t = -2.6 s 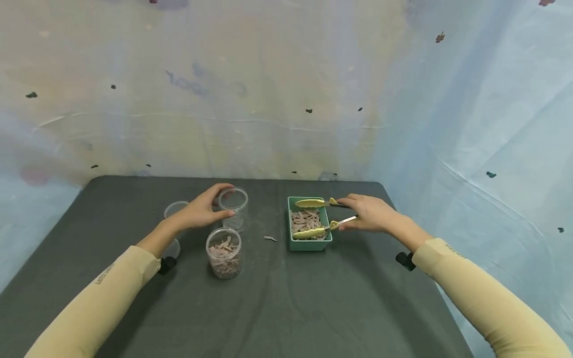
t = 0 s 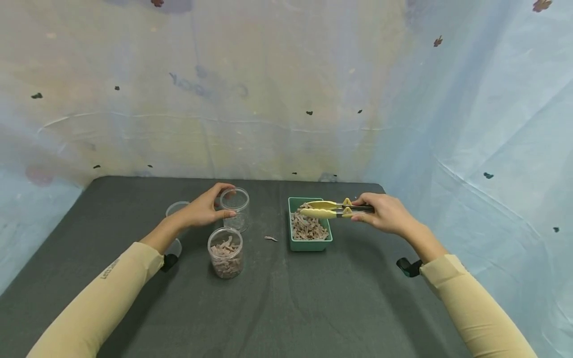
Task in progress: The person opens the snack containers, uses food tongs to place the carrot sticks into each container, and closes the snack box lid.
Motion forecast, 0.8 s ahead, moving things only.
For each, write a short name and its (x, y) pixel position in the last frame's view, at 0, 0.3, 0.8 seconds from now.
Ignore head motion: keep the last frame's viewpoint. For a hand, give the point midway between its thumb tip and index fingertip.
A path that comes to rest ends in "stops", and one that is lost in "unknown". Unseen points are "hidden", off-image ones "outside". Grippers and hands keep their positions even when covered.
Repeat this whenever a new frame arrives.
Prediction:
yellow-tipped metal tongs: (346, 209) (343, 202) (316, 187)
bunch of brownish snack sticks: (305, 207) (302, 199) (272, 184)
right hand: (350, 214) (347, 208) (321, 194)

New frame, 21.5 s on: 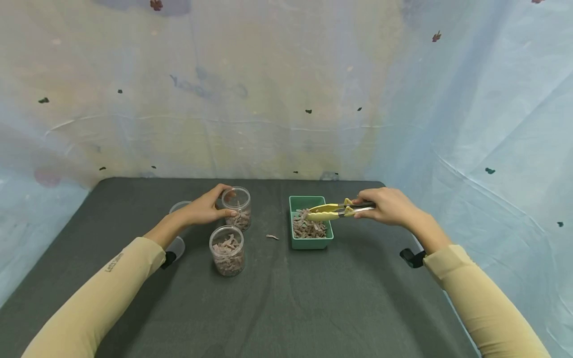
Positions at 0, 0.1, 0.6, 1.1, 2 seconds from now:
yellow-tipped metal tongs: (347, 209) (349, 209) (351, 208) (350, 204) (320, 180)
bunch of brownish snack sticks: (307, 214) (307, 212) (308, 207) (306, 199) (274, 176)
right hand: (352, 214) (354, 214) (354, 215) (354, 211) (324, 188)

